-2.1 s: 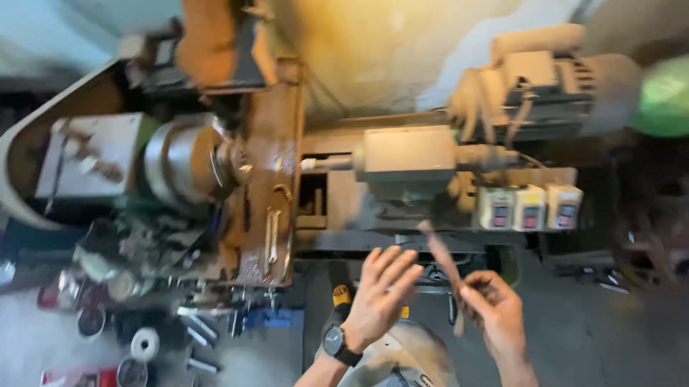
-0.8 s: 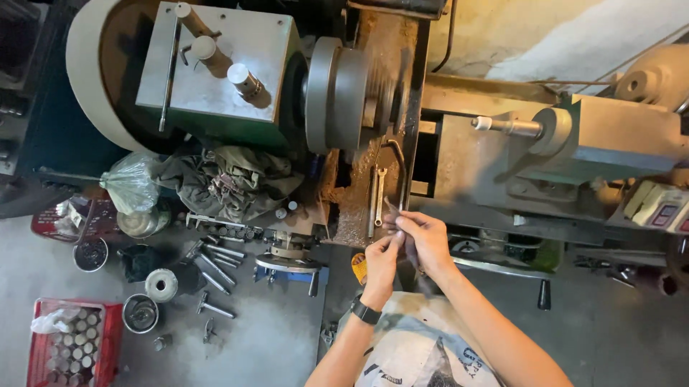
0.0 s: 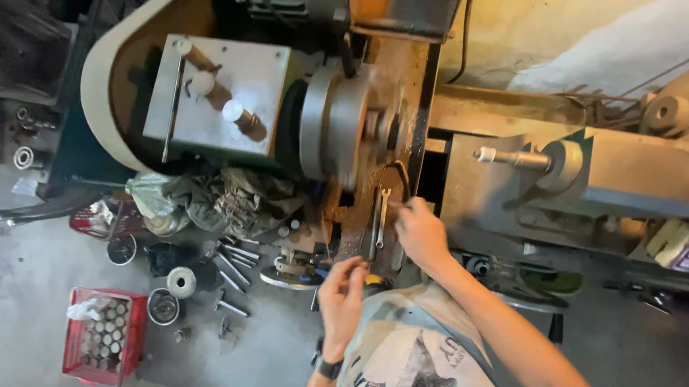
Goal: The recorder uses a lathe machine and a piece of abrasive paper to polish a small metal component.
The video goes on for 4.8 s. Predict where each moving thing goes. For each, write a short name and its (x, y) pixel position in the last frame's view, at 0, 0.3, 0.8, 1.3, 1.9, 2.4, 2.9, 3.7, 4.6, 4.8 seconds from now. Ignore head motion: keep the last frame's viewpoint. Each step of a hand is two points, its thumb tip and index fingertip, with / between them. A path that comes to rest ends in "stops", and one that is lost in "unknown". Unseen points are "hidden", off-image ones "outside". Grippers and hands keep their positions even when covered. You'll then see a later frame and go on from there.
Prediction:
abrasive paper strip: (401, 215) (442, 202) (419, 161) (401, 156) (427, 170) (424, 171) (425, 168) (444, 166) (430, 176) (431, 175)
left hand: (359, 270)/(361, 260) (276, 205)/(274, 192) (266, 131)/(209, 99) (272, 125)/(216, 91) (273, 120)/(213, 88) (276, 123)/(219, 91) (276, 121)/(223, 93) (309, 114)/(254, 91) (294, 123)/(240, 97) (293, 127)/(237, 98)
right hand: (401, 217)/(401, 210) (439, 192)/(427, 186) (423, 166)/(414, 160) (408, 174)/(399, 150) (414, 175)/(388, 151) (416, 176)/(391, 151) (416, 175)/(391, 154) (442, 173)/(431, 161) (426, 185)/(411, 174) (423, 184)/(402, 167)

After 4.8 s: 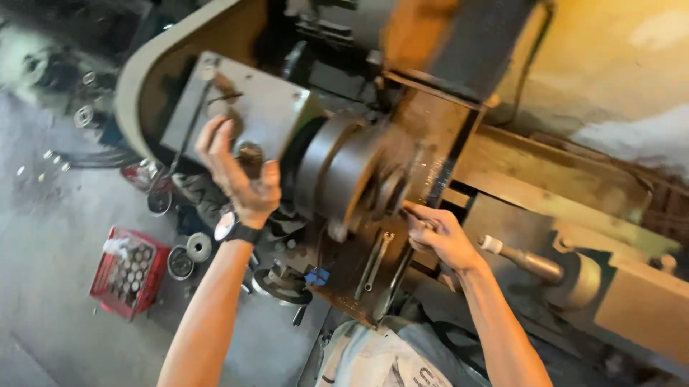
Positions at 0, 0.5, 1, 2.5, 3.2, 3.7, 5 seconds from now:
left hand: (273, 160)/(225, 121) (270, 154)/(230, 118) (271, 153)/(233, 117) (272, 154)/(237, 117) stops

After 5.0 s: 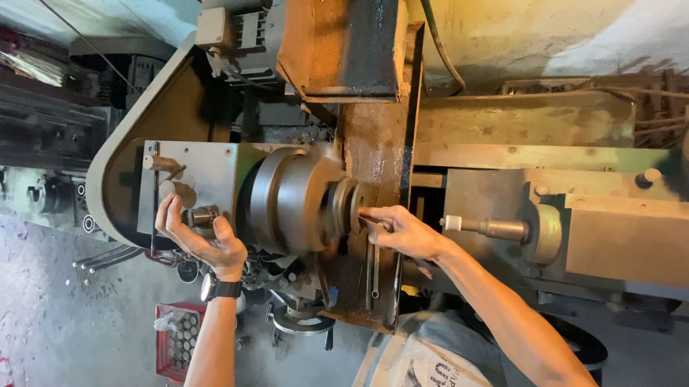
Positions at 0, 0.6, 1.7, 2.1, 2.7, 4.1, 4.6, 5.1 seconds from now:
abrasive paper strip: (384, 226) (383, 226) (383, 225) (405, 255) (397, 311) (405, 223) (392, 216) (363, 208)
left hand: (217, 218)/(178, 197) (216, 216)/(176, 197) (218, 214)/(177, 195) (202, 244)/(159, 244) (377, 314)/(381, 308) (197, 260)/(182, 252) (200, 214)/(155, 210) (206, 212)/(165, 196)
right hand: (374, 240)/(356, 213) (370, 240)/(352, 212) (374, 241)/(351, 214) (403, 260)/(395, 241) (400, 314)/(401, 310) (415, 230)/(405, 223) (400, 225)/(391, 219) (375, 223)/(362, 205)

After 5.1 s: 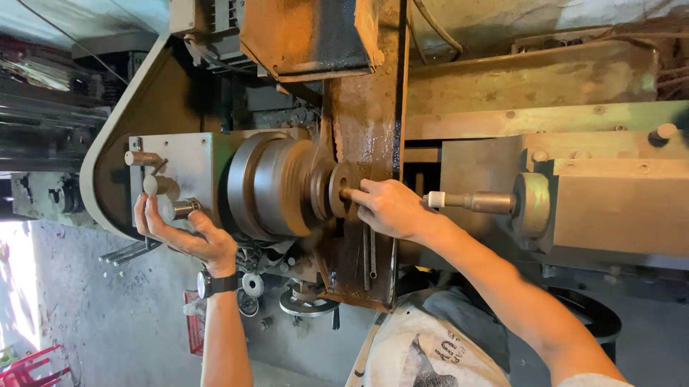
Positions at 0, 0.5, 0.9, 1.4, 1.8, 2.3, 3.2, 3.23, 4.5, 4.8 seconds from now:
abrasive paper strip: (347, 196) (365, 208) stops
left hand: (189, 210)/(149, 198) (194, 209)/(153, 196) (196, 211)/(155, 197) (197, 212)/(157, 196) (199, 212)/(159, 198) (201, 210)/(157, 197) (201, 210)/(161, 197) (201, 210)/(161, 196) (203, 205)/(164, 193) (203, 203)/(162, 192)
right hand: (359, 210)/(345, 193) (364, 217)/(340, 192) (366, 221)/(338, 196) (364, 219)/(339, 200) (362, 221)/(339, 203) (358, 223)/(334, 201) (364, 224)/(341, 199) stops

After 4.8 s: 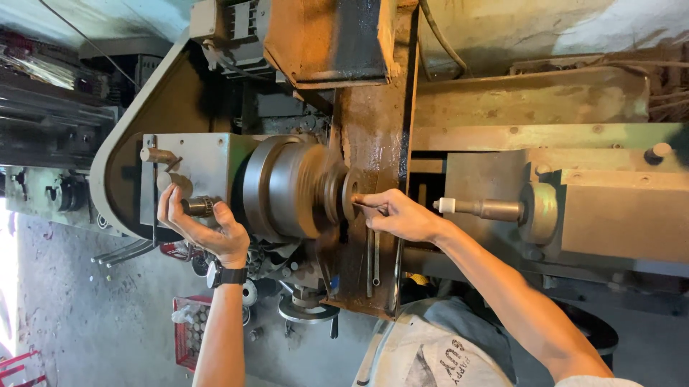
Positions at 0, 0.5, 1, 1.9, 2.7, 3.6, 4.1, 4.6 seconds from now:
abrasive paper strip: (375, 209) (378, 210) (376, 209) (378, 211) (375, 219) outside (655, 235) hidden
left hand: (217, 200)/(177, 188) (217, 206)/(177, 192) (218, 203)/(178, 190) (219, 201)/(179, 187) (215, 205)/(176, 194) (464, 290)/(470, 267) (449, 284)/(454, 261) (317, 290)/(320, 292)
right hand: (369, 224)/(346, 207) (373, 226)/(349, 200) (367, 225)/(344, 208) (370, 226)/(354, 217) (368, 234)/(348, 209) outside (634, 247)/(641, 237) (467, 327)/(459, 320)

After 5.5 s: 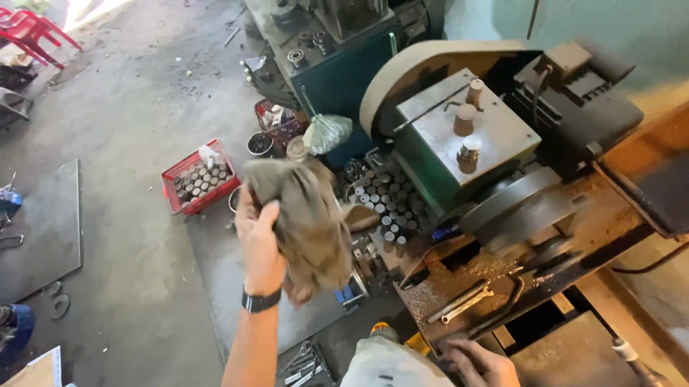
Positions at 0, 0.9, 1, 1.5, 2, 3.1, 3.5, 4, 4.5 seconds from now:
olive-grey cloth rag: (304, 228) (453, 358) outside (575, 349) (576, 325) (564, 336) outside outside (606, 360)
round metal lathe chuck: (519, 212) (519, 212) (519, 212) (519, 212) (533, 222) (576, 235) (576, 235) (576, 235) (520, 219)
left hand: (275, 201)/(262, 170) (418, 305)/(450, 274) (481, 345)/(502, 304) (539, 342)/(550, 338) (558, 193)/(537, 178) (476, 323)/(489, 311) outside (657, 262)/(675, 256) (574, 194)/(557, 175)
right hand: (456, 354)/(451, 342) outside outside (548, 327)/(592, 310) (550, 306)/(578, 283) (567, 317)/(556, 304) outside outside/(686, 375) (564, 307)/(605, 292)

